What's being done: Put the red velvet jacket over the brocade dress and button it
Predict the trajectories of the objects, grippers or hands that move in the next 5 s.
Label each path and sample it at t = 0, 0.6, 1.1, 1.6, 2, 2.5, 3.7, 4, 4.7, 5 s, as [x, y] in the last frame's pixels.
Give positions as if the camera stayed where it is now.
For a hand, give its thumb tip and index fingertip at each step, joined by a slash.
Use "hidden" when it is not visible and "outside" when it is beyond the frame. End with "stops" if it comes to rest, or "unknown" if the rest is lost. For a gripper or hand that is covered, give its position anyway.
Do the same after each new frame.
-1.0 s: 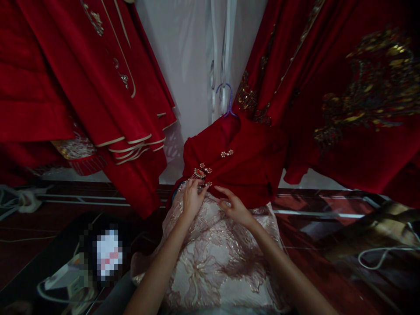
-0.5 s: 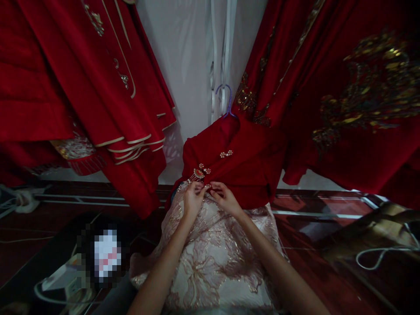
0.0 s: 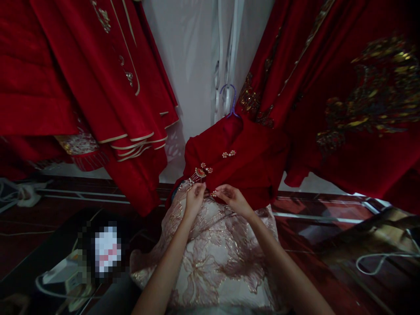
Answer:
red velvet jacket: [236, 163] [238, 163] [239, 163] [242, 166] [241, 167] [238, 138] [195, 182] stops
pale pink brocade dress: [217, 254] [217, 254] [217, 254] [217, 254] [217, 254] [217, 254] [223, 237] [226, 236] [223, 238] [226, 237]
purple wire hanger: [233, 112] [233, 112] [233, 112] [233, 112] [233, 112] [233, 112] [233, 112] [243, 123] [236, 128] [239, 129]
left hand: [207, 184]/[207, 186] [208, 172]/[210, 172] [220, 165]/[222, 163] [235, 158]/[236, 157] [222, 149]/[218, 153] [204, 129]/[203, 129] [199, 162]/[200, 166] [225, 158]/[227, 160] [217, 164]/[221, 166] [233, 167]/[235, 172]
right hand: [217, 194]/[216, 192] [225, 201]/[223, 200] [233, 209]/[229, 207] [256, 195]/[249, 189] [228, 141]/[236, 137] [271, 125]/[278, 138] [301, 154]/[299, 154] [290, 144]/[287, 142] [307, 141]/[305, 139] [287, 125]/[286, 125]

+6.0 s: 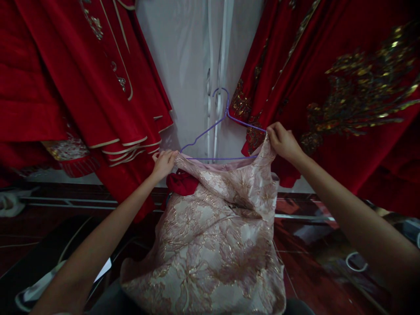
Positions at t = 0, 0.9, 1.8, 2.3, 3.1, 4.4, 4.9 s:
red velvet jacket: [182, 183] [182, 183] [199, 157] [203, 149] [228, 146] [229, 154] [230, 154]
pale pink brocade dress: [215, 236] [217, 233] [213, 248] stops
purple wire hanger: [226, 131] [225, 131] [224, 116] stops
left hand: [177, 153]/[179, 156] [186, 160]/[186, 163] [203, 128]/[203, 134] [204, 124]/[206, 127] [204, 126]/[205, 131] [222, 166]/[217, 159] [221, 168]/[220, 166]
right hand: [269, 130]/[266, 131] [265, 132]/[266, 136] [229, 145]/[231, 150] [225, 143]/[226, 143] [308, 130]/[308, 129] [230, 168]/[230, 159] [226, 166]/[226, 161]

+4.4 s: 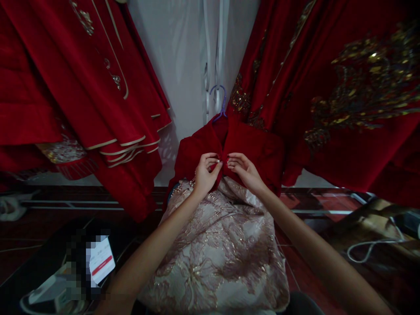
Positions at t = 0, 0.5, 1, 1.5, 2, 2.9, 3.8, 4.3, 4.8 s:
red velvet jacket: [230, 151] [230, 151] [230, 151] [230, 150] [232, 158] [231, 159] stops
left hand: [222, 163]/[217, 156] [221, 165]/[221, 164] [223, 167]/[225, 165] [227, 163]/[228, 164] [242, 185]/[237, 166] [215, 171]/[214, 169] [200, 176]/[193, 170] [201, 173]/[200, 169] [198, 179]/[197, 174]
right hand: [230, 165]/[230, 156] [226, 163]/[226, 158] [228, 163]/[226, 154] [232, 168]/[230, 154] [241, 169]/[235, 171] [243, 158]/[239, 158] [212, 178]/[214, 176] [205, 171]/[206, 169] [213, 176]/[208, 174]

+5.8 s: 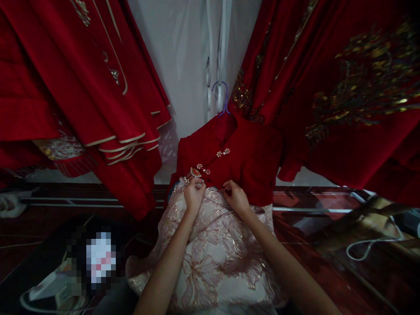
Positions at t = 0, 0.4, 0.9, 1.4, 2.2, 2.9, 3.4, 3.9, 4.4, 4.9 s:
left hand: [202, 184]/[202, 182] [203, 188]/[202, 186] [204, 190]/[201, 188] [203, 190]/[202, 185] [206, 194]/[203, 188] [202, 191]/[202, 190] [205, 193]/[203, 190] [204, 192]/[204, 192] [200, 185]/[201, 182] [202, 168]/[202, 167]
right hand: [226, 191]/[224, 187] [220, 192]/[220, 188] [208, 187]/[209, 183] [208, 186]/[207, 183] [222, 194]/[220, 189] [210, 204]/[209, 190] [210, 204]/[209, 191] [210, 203]/[209, 192] [211, 200]/[212, 189] [215, 197]/[215, 191]

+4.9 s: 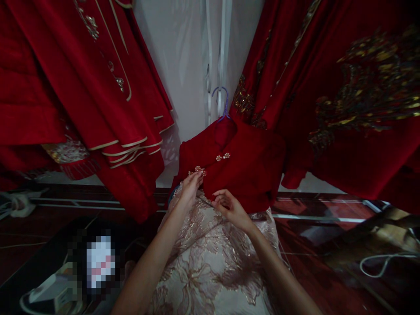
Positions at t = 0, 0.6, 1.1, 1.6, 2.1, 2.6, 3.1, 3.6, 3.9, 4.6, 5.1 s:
red velvet jacket: [232, 165] [234, 165] [236, 166] [235, 167] [231, 139] [233, 137] [231, 150] [180, 180] stops
pale pink brocade dress: [214, 257] [214, 257] [214, 257] [214, 257] [214, 257] [214, 257] [214, 257] [221, 233] [220, 237] [220, 246] [218, 247]
purple wire hanger: [225, 115] [225, 115] [225, 115] [225, 115] [225, 115] [225, 115] [225, 115] [225, 115] [225, 115] [225, 115] [222, 133]
left hand: [202, 173]/[203, 171] [220, 161]/[220, 157] [228, 160]/[229, 160] [224, 158]/[219, 157] [197, 148]/[196, 148] [192, 153]/[191, 154] [190, 154]/[193, 155] [193, 145]/[192, 151] [180, 157]/[177, 166] [226, 169]/[224, 173] [222, 173]/[221, 180]
right hand: [214, 202]/[215, 196] [217, 201]/[218, 198] [220, 200]/[218, 199] [221, 142]/[222, 136] [260, 138]/[268, 129] [266, 132]/[274, 129] [286, 117]/[276, 141] [279, 132]/[277, 132] [290, 136]/[287, 135] [303, 158]/[301, 156] [303, 147]/[301, 147]

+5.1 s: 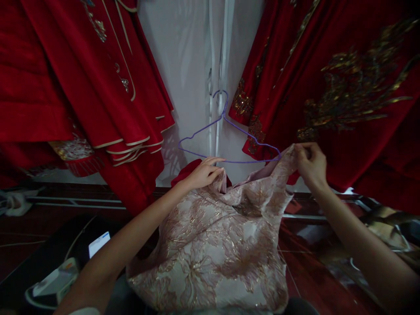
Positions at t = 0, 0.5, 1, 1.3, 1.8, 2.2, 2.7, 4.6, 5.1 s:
red velvet jacket: [185, 173] [185, 173] [185, 173] [185, 173] [185, 173] [191, 174] [192, 159] [230, 145] [234, 144]
pale pink brocade dress: [218, 240] [218, 234] [218, 232] [218, 231] [219, 230] [218, 227] [218, 226] [219, 234] [219, 234]
left hand: [222, 171]/[222, 178] [227, 158]/[232, 162] [174, 158]/[177, 161] [175, 154]/[180, 156] [192, 139]/[195, 146] [199, 179]/[199, 175] [194, 136]/[193, 138] [205, 130]/[208, 130] [207, 136]/[209, 135]
right hand: [298, 147]/[296, 147] [262, 130]/[261, 131] [266, 129]/[267, 131] [267, 129]/[268, 130] [266, 130]/[268, 133] stops

